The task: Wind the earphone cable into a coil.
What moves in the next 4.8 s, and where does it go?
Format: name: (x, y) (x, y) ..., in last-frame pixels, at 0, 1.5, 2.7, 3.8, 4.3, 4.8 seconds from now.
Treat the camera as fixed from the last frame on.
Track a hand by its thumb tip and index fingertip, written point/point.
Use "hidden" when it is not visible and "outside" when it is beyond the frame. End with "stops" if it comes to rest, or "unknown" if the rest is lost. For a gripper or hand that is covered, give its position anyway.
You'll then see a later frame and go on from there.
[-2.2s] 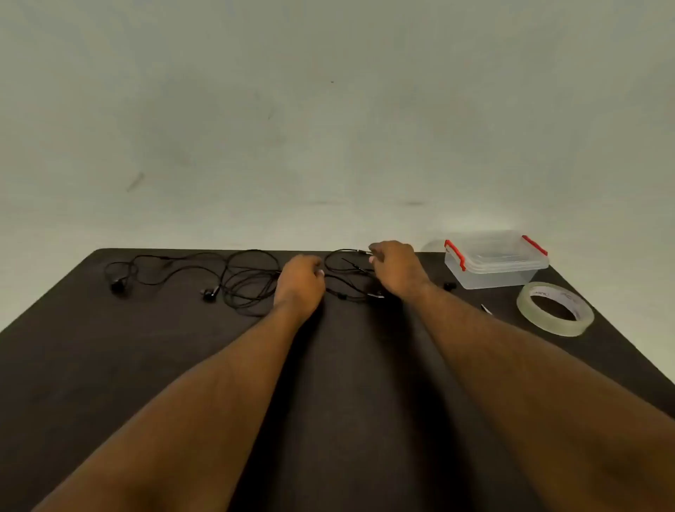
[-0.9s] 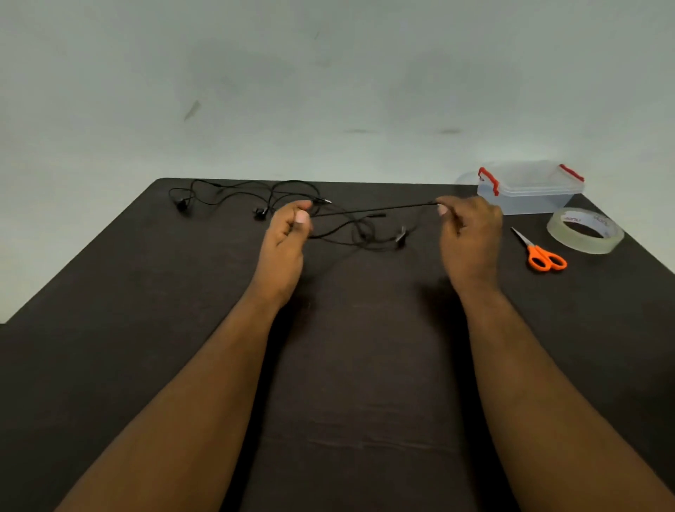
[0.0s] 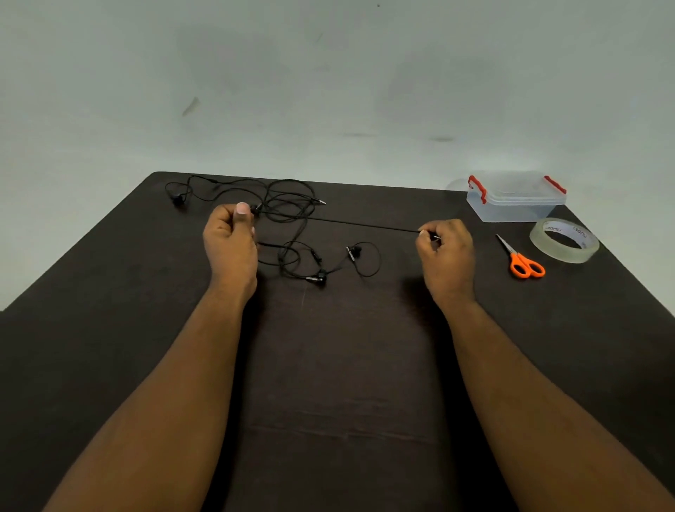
black wired earphones: (311, 248) (341, 198) (332, 172) (328, 176) (334, 172) (334, 151)
left hand: (241, 203)/(249, 220) (250, 193)/(251, 196) (245, 178)/(244, 185) (295, 183)/(288, 186) (236, 193)/(234, 195) (274, 153)/(270, 166)
right hand: (427, 232)/(419, 234) (457, 206)/(458, 218) (451, 175)/(444, 181) (362, 180)/(360, 181) (451, 147)/(446, 156) (409, 181)/(415, 128)

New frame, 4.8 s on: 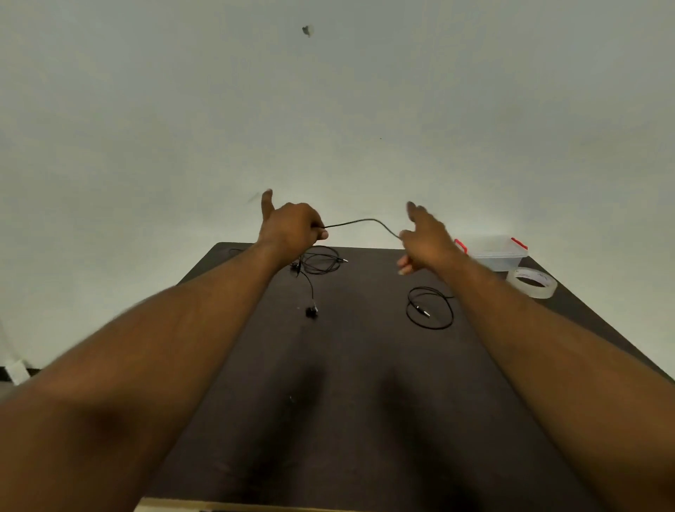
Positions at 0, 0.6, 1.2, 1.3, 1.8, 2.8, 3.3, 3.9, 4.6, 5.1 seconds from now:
black wired earphones: (361, 221) (356, 222) (364, 212) (366, 212) (377, 206) (369, 214) (387, 215) (365, 220) (356, 220) (360, 238)
left hand: (326, 223)/(322, 230) (353, 219)/(352, 216) (324, 213)/(325, 216) (324, 211)/(325, 215) (344, 209)/(344, 213) (361, 224)/(361, 227) (320, 245)/(317, 250) (276, 215)/(282, 220) (264, 210)/(269, 215) (354, 231)/(359, 236)
right hand: (406, 236)/(408, 207) (365, 221)/(357, 217) (401, 208)/(401, 204) (404, 208)/(405, 205) (393, 221)/(401, 190) (382, 206)/(383, 213) (428, 201)/(430, 208) (427, 218)/(427, 226) (438, 218)/(439, 225) (366, 230)/(367, 235)

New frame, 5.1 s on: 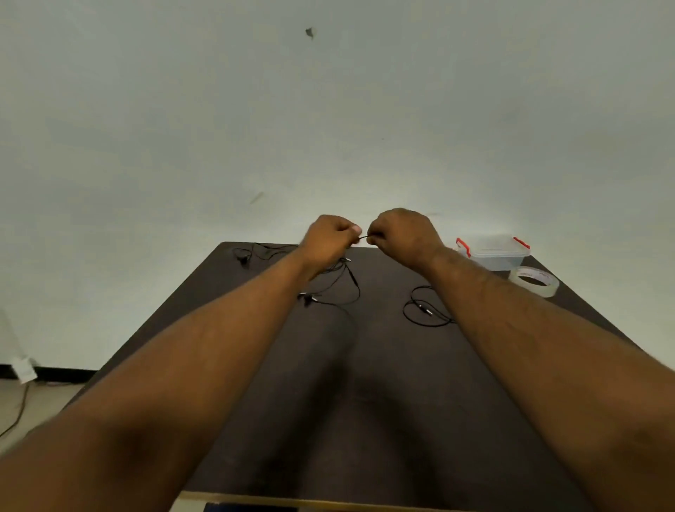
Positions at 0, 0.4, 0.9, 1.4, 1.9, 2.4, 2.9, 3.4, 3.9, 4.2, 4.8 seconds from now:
black wired earphones: (363, 238) (370, 233) (355, 217) (359, 262) (377, 227) (343, 228) (338, 235) (370, 255) (332, 216) (318, 214) (381, 249)
left hand: (357, 230)/(362, 236) (363, 226)/(363, 234) (280, 207)/(279, 213) (318, 232)/(316, 220) (361, 225)/(360, 229) (248, 217)/(247, 221) (241, 234)/(239, 237) (373, 247)/(369, 254) (298, 210)/(302, 212) (265, 205)/(270, 207) (378, 244)/(374, 248)
right hand: (369, 229)/(370, 234) (373, 232)/(374, 232) (438, 224)/(437, 229) (399, 231)/(401, 236) (394, 226)/(394, 229) (448, 240)/(446, 244) (439, 238)/(436, 243) (376, 243)/(375, 244) (403, 231)/(401, 236) (414, 234)/(412, 239) (378, 236)/(378, 238)

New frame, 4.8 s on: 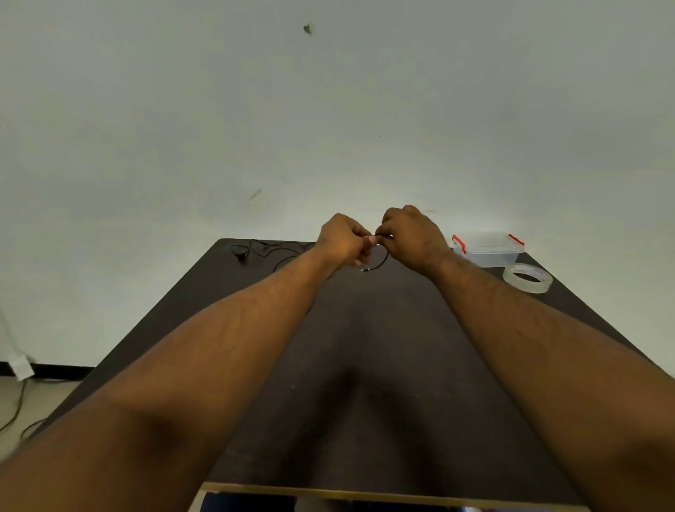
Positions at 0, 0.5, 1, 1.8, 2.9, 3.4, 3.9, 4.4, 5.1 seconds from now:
black wired earphones: (378, 245) (294, 273) (290, 270) (300, 299) (373, 296) (355, 302) (371, 304) (378, 311) (371, 325)
left hand: (374, 240)/(370, 244) (327, 199)/(325, 202) (326, 182)/(327, 185) (354, 309)/(345, 318) (372, 304)/(378, 312) (350, 285)/(347, 291) (368, 292)/(378, 293) (356, 318)/(357, 319) (377, 279)/(380, 283)
right hand: (375, 231)/(375, 234) (398, 237)/(395, 242) (365, 264)/(361, 269) (358, 301)/(351, 302) (380, 256)/(372, 243) (358, 311)/(371, 327) (375, 287)/(352, 284) (386, 292)/(374, 294) (361, 322)/(349, 316)

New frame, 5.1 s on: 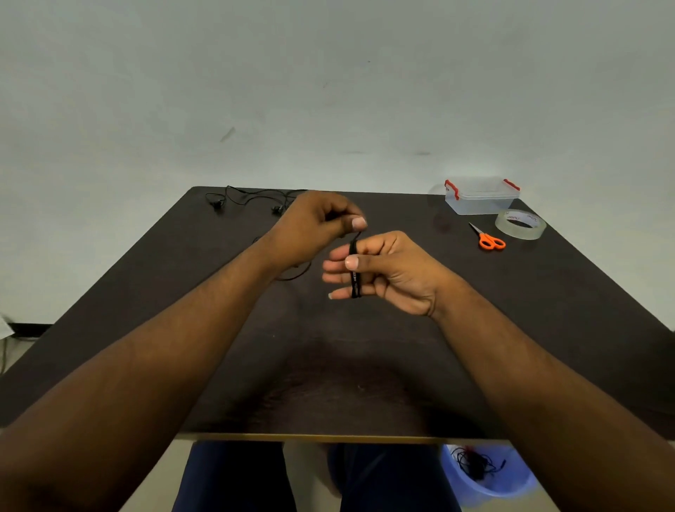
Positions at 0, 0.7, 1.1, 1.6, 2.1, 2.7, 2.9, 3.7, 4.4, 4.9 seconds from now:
black wired earphones: (354, 269) (360, 252) (353, 277) (371, 238) (358, 266) (356, 282) (355, 275) (365, 241) (353, 267) (358, 257)
left hand: (362, 220)/(365, 224) (351, 262)/(340, 278) (356, 247)/(351, 249) (355, 255)/(364, 266) (333, 283)/(334, 279) (351, 230)/(352, 229) (353, 221)/(352, 226) (337, 260)/(334, 265) (360, 226)/(356, 231) (357, 256)/(366, 258)
right hand: (344, 266)/(330, 261) (356, 261)/(354, 265) (345, 281)/(351, 297) (376, 217)/(352, 213) (357, 266)/(363, 285) (350, 273)/(336, 279) (354, 261)/(328, 265) (366, 238)/(374, 260) (344, 275)/(334, 265) (358, 243)/(343, 232)

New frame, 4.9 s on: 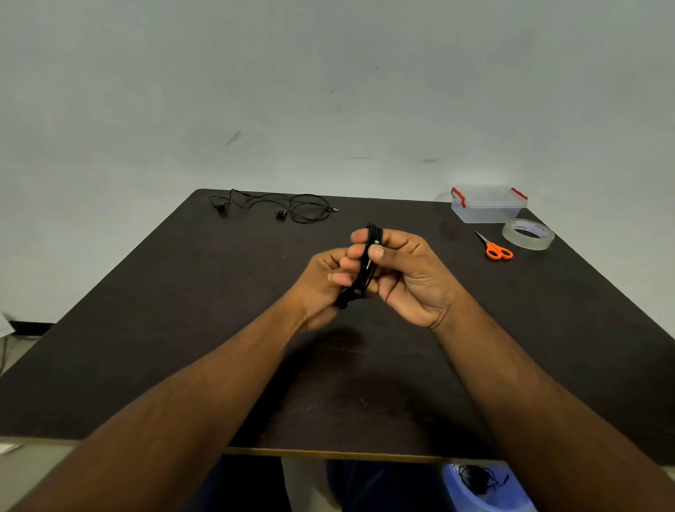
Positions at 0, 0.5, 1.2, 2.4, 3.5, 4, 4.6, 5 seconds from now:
black wired earphones: (365, 266) (378, 262) (375, 256) (362, 252) (361, 259) (370, 271) (366, 268) (355, 273)
left hand: (363, 264)/(372, 267) (358, 267)/(371, 264) (364, 260)/(365, 253) (344, 254)/(354, 244) (357, 257)/(354, 242) (369, 276)/(368, 274) (366, 274)/(366, 261) (344, 278)/(345, 268)
right hand: (366, 252)/(351, 241) (383, 243)/(374, 235) (393, 254)/(387, 255) (374, 249)/(369, 256) (375, 262)/(366, 264) (382, 270)/(371, 261) (377, 273)/(368, 258) (371, 271)/(359, 258)

